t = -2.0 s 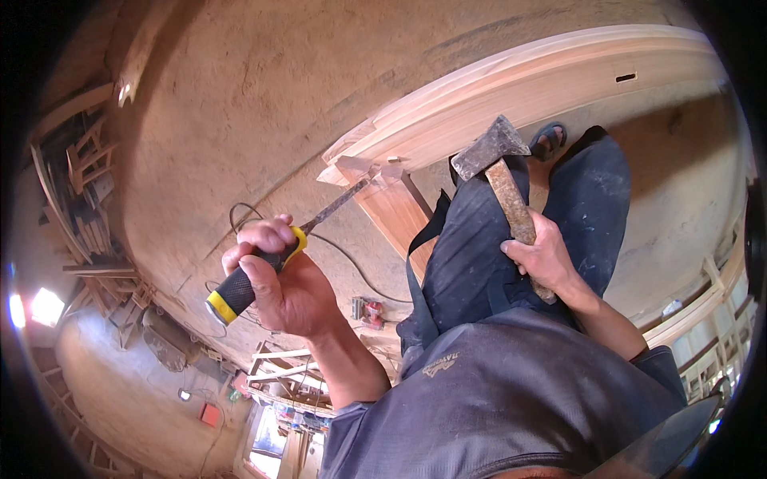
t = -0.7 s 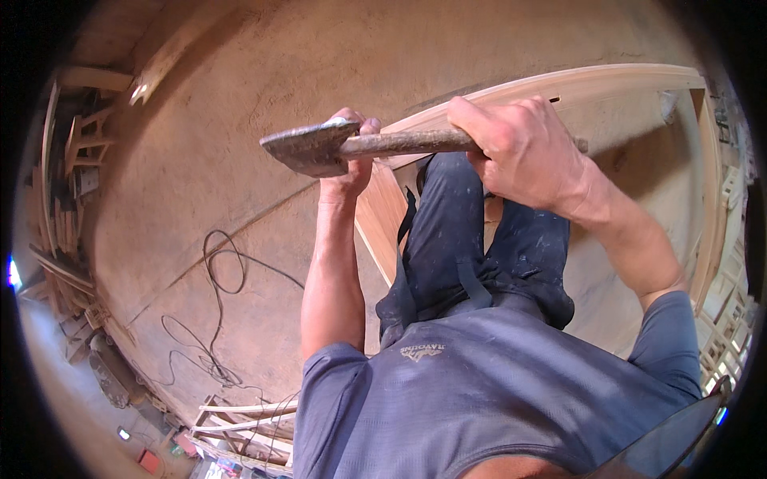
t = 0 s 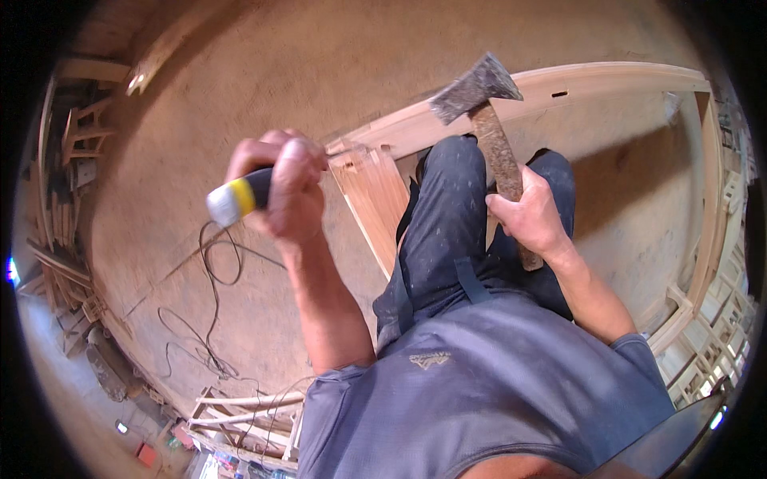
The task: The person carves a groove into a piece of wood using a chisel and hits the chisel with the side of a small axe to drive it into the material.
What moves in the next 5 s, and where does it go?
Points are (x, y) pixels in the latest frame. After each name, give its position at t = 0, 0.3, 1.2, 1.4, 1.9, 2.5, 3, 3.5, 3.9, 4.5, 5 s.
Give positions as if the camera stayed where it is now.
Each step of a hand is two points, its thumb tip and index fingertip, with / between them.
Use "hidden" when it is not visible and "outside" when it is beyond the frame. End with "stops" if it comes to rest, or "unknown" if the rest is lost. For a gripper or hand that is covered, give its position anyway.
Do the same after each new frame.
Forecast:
chisel with black and yellow handle: (278, 183) (287, 172) (305, 166) (304, 162) (321, 127) (309, 133) (283, 168) (312, 172) (308, 177) (281, 190) (296, 182)
small axe with wooden handle: (495, 144) (488, 180) (485, 176) (483, 175) (622, 72) (484, 73) (500, 159) (482, 150) (336, 183) (477, 158) (453, 148)
left hand: (295, 142)/(287, 165) (277, 154)/(278, 170) (297, 145)/(294, 142) (299, 136)/(297, 139) (358, 107)/(348, 116) (313, 109)/(310, 117) (232, 158)/(244, 173) (300, 160)/(301, 172) (305, 162)/(298, 171) (247, 189)/(249, 202) (273, 166)/(272, 176)
right hand: (491, 194)/(496, 183) (482, 222)/(484, 208) (484, 222)/(484, 199) (484, 222)/(485, 202) (536, 55)/(550, 100) (470, 142)/(487, 136) (483, 200)/(495, 199) (475, 191)/(478, 174) (410, 162)/(397, 146) (489, 205)/(494, 186) (475, 196)/(487, 182)

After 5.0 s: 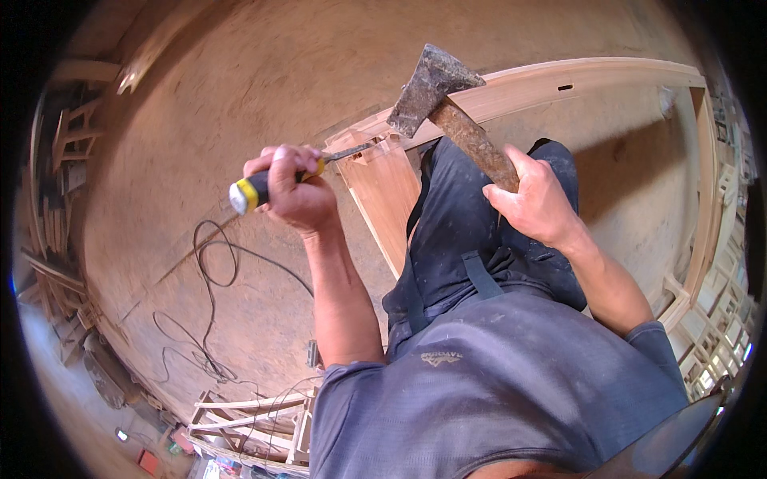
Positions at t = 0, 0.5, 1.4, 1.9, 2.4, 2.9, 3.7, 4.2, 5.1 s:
chisel with black and yellow handle: (308, 170) (317, 137) (443, 124) (240, 145) (304, 149) (309, 147) (308, 144) (335, 129) (365, 125)
small axe with wooden handle: (471, 138) (540, 64) (538, 130) (546, 189) (522, 180) (523, 179) (511, 178) (415, 165) (576, 81)
left hand: (283, 152)/(282, 163) (340, 110)/(330, 125) (475, 120)/(476, 112) (203, 134)/(184, 127) (273, 114)/(276, 135) (284, 111)/(280, 132) (291, 102)/(295, 119) (376, 106)/(355, 117) (418, 141)/(384, 135)
right hand: (493, 187)/(505, 173) (483, 116)/(498, 85) (526, 180)/(533, 172) (529, 214)/(537, 210) (509, 216)/(514, 206) (509, 218)/(517, 212) (502, 221)/(506, 211) (484, 172)/(492, 160) (509, 172)/(542, 147)

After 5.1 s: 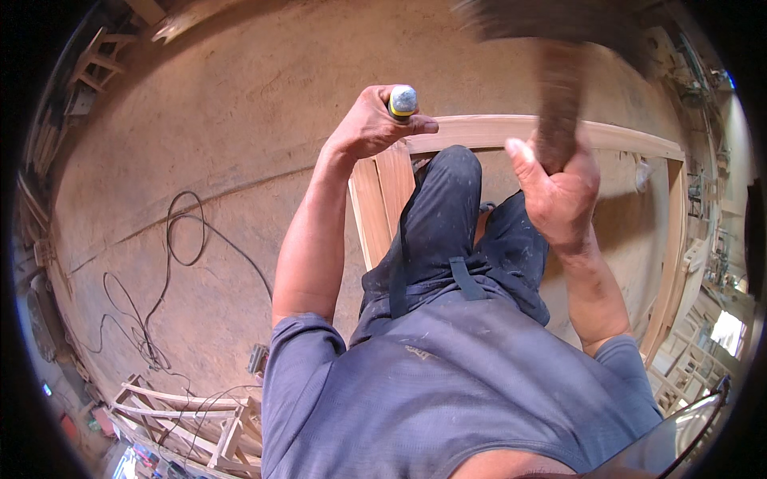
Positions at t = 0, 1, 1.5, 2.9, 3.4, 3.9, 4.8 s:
chisel with black and yellow handle: (400, 109) (436, 169) (435, 163) (414, 128) (390, 111) (363, 131) (372, 105)
small axe with wooden handle: (560, 90) (511, 204) (509, 202) (501, 152) (440, 108) (497, 189) (482, 200)
left hand: (439, 131)/(411, 122) (467, 163)/(454, 170) (467, 156)/(455, 162) (441, 125)/(427, 120) (417, 99)/(408, 102) (387, 123)/(381, 130) (366, 76)/(358, 89)
right hand: (509, 147)/(534, 130) (498, 238)/(503, 228) (496, 238)/(501, 226) (506, 188)/(517, 179) (487, 158)/(497, 141) (490, 222)/(498, 205) (474, 231)/(477, 219)

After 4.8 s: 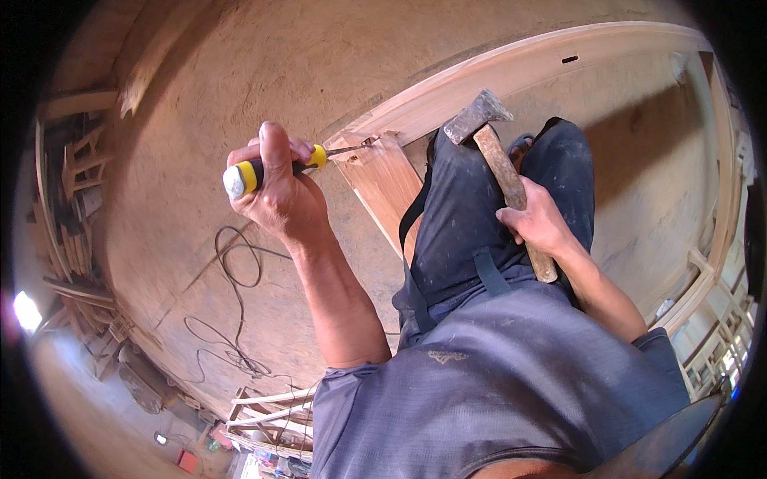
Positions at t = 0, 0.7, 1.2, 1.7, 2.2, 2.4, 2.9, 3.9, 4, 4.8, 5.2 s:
chisel with black and yellow handle: (303, 160) (313, 153) (314, 150) (315, 122) (313, 133) (328, 150) (334, 140) (273, 154) (278, 154) (304, 161) (315, 177)
small axe with wooden handle: (503, 171) (500, 174) (501, 174) (496, 151) (364, 133) (692, 188) (492, 64) (517, 169) (514, 171) stops
left hand: (275, 131)/(277, 152) (305, 109)/(299, 126) (308, 103)/(302, 121) (319, 71)/(314, 96) (345, 99)/(338, 111) (376, 128)/(359, 140) (389, 121)/(362, 135) (262, 127)/(248, 131) (261, 129)/(249, 136) (291, 124)/(286, 146) (333, 131)/(329, 155)
right hand: (502, 214)/(504, 194) (500, 218)/(502, 198) (502, 218)/(503, 198) (497, 200)/(500, 184) (466, 140)/(455, 122) (618, 183)/(598, 132) (515, 205)/(549, 165) (507, 211)/(514, 202) (505, 214)/(510, 204) (504, 217)/(502, 198) (503, 218)/(504, 201)

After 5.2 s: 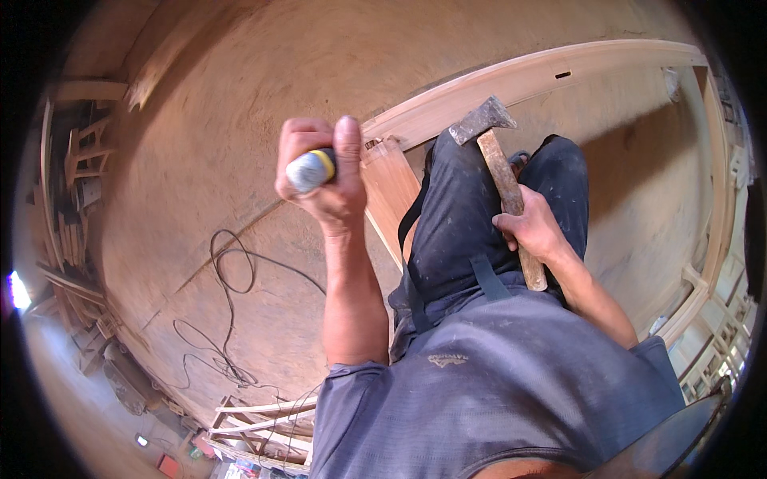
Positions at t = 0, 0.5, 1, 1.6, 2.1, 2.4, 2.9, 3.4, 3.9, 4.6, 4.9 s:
chisel with black and yellow handle: (325, 163) (416, 194) (418, 188) (351, 115) (355, 121) (401, 162) (358, 201) (390, 215) (378, 232) (320, 225) (275, 153)
small axe with wooden handle: (502, 177) (503, 178) (504, 176) (442, 126) (419, 122) (512, 158) (535, 123) (547, 121) (545, 133) (539, 187) (522, 181)
left hand: (345, 122)/(340, 144) (456, 170)/(444, 195) (453, 165)/(445, 191) (386, 98)/(372, 111) (374, 106)/(369, 101) (416, 154)/(406, 156) (382, 187)/(348, 195) (414, 205)/(369, 193) (399, 212)/(385, 218) (319, 174)/(316, 183) (241, 122)/(241, 117)
right hand: (497, 220)/(498, 204) (498, 220)/(500, 202) (499, 220)/(501, 201) (506, 172)/(509, 152) (496, 167)/(505, 143) (514, 207)/(520, 191) (524, 157)/(531, 155) (548, 157)/(551, 153) (544, 166)/(545, 162) (535, 228)/(535, 214) (525, 229)/(522, 209)

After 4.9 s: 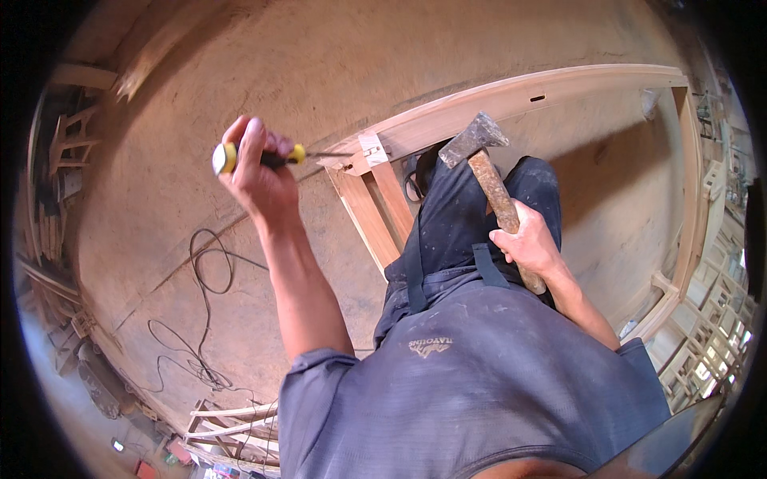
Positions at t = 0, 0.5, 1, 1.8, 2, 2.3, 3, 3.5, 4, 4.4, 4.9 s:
chisel with black and yellow handle: (285, 156) (312, 134) (315, 142) (318, 129) (329, 139) (323, 151) (339, 148) (305, 156) (307, 134) (311, 141) (327, 135)
small axe with wooden handle: (495, 192) (500, 192) (493, 199) (501, 126) (579, 96) (384, 121) (371, 149) (486, 178) stops
left hand: (257, 124)/(256, 119) (293, 103)/(288, 105) (286, 105)/(286, 125) (301, 90)/(300, 111) (324, 106)/(322, 121) (320, 122)/(316, 134) (375, 127)/(360, 136) (300, 134)/(296, 152) (306, 125)/(282, 108) (290, 108)/(288, 129) (321, 96)/(322, 119)
right hand: (497, 233)/(494, 216) (497, 233)/(499, 225) (495, 242)/(497, 226) (498, 190)/(509, 181) (480, 120)/(499, 110) (460, 172)/(460, 145) (454, 168)/(446, 144) (487, 225)/(497, 206) (481, 230)/(490, 214) stops

